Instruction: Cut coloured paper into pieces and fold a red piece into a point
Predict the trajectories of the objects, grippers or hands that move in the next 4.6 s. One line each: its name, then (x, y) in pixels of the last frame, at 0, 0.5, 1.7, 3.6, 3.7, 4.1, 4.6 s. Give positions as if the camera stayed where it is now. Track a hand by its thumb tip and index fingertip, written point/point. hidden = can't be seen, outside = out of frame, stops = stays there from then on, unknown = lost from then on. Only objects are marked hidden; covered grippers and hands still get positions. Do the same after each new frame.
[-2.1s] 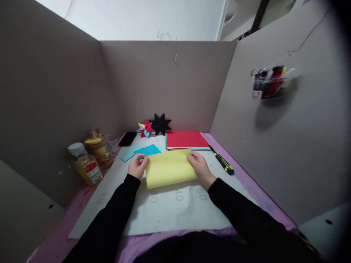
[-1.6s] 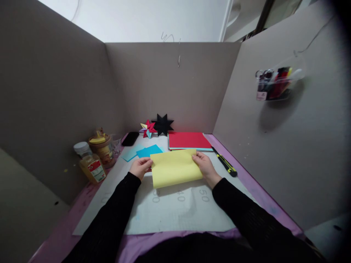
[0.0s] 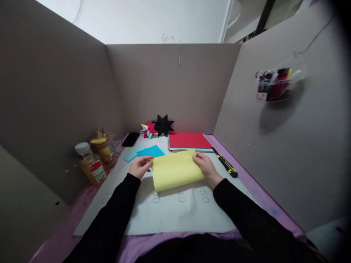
yellow paper sheet: (177, 170) (176, 169) (166, 179) (169, 180) (169, 181) (169, 181) (170, 184)
left hand: (154, 161)/(153, 158) (153, 160)/(152, 157) (144, 172)/(145, 168) unknown
right hand: (193, 157)/(191, 157) (193, 157)/(190, 154) (182, 170)/(180, 164) (157, 228)/(151, 201) (145, 233)/(141, 202) (169, 230)/(163, 199) (200, 208)/(194, 187)

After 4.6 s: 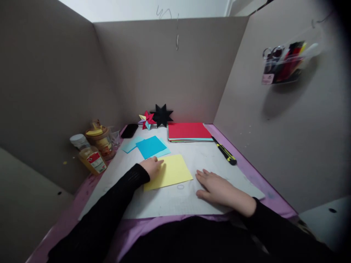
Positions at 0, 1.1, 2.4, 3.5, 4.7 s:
yellow paper sheet: (168, 172) (162, 165) (163, 153) (160, 152) (160, 152)
black and yellow utility knife: (225, 152) (225, 152) (225, 152) (221, 147) (199, 152)
left hand: (159, 172)/(165, 163) (158, 194)/(157, 185) (147, 182)/(140, 165) (165, 187)/(168, 168) unknown
right hand: (197, 193)/(192, 174) (171, 192)/(171, 174) (186, 154)/(187, 155) (213, 146)/(219, 143) (203, 155)/(197, 150)

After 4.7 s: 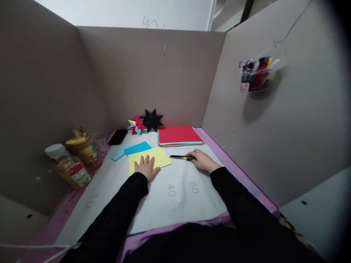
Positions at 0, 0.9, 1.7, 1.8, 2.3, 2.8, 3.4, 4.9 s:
black and yellow utility knife: (189, 158) (189, 159) (182, 161) (181, 161) (180, 161) (180, 162) (180, 163) (178, 167)
right hand: (193, 160)/(188, 155) (193, 161)/(187, 156) (187, 162)/(179, 158) (186, 162)/(178, 158) (185, 162)/(178, 158) (185, 161)/(178, 158) (186, 164)/(180, 162) (185, 168)/(180, 166)

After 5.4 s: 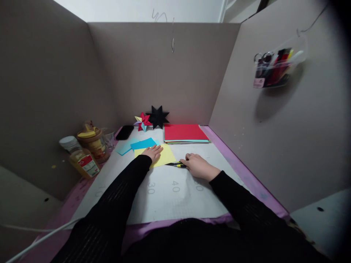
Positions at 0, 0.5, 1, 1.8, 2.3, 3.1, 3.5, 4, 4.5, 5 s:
black and yellow utility knife: (182, 165) (178, 166) (176, 167) (173, 168) (173, 169) (170, 169) (169, 170) (165, 171) (159, 172) (149, 181)
right hand: (187, 165)/(182, 163) (184, 167)/(180, 164) (183, 168)/(178, 165) (180, 169)/(175, 166) (180, 169)/(176, 167) (176, 171)/(173, 168) (174, 171)/(171, 168) (171, 172)/(168, 169) (166, 173)/(163, 170) (159, 181)/(153, 177)

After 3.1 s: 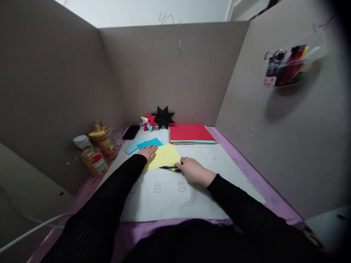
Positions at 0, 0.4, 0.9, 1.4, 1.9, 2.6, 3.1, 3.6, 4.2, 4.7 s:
yellow paper sheet: (161, 157) (161, 157) (161, 157) (161, 157) (161, 156) (160, 157) (159, 156) (167, 148) (170, 143) (169, 144)
black and yellow utility knife: (176, 169) (174, 169) (171, 170) (165, 171) (156, 179) (223, 154) stops
right hand: (182, 170)/(179, 168) (180, 171)/(177, 168) (177, 171)/(174, 169) (172, 172)/(169, 170) (165, 180)/(159, 176) (196, 153)/(194, 146) (174, 157)/(175, 156) (183, 150)/(182, 149) (173, 156)/(172, 150) (173, 156)/(171, 151)

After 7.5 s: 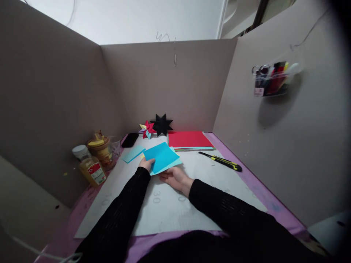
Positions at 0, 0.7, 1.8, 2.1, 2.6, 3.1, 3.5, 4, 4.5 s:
yellow paper sheet: (165, 160) (165, 166) (158, 150) (158, 147) (162, 149) (160, 145) (163, 145) (164, 146) (162, 142)
stack of blue paper sheets: (162, 158) (163, 167) (159, 161) (159, 160) (161, 158) (160, 158) (163, 157) stops
left hand: (156, 158)/(153, 154) (157, 161)/(154, 156) (154, 159)/(152, 152) (154, 157)/(153, 152) (157, 158)/(157, 156) (157, 160)/(158, 157) (153, 160)/(152, 160) (150, 159)/(150, 161) (152, 159)/(149, 164)
right hand: (167, 166)/(164, 164) (171, 160)/(169, 158) (169, 156)/(168, 148) (168, 156)/(166, 152) (170, 155)/(168, 153) (172, 157)/(168, 153) (175, 155)/(174, 157) (176, 156)/(174, 159) (176, 154)/(177, 159)

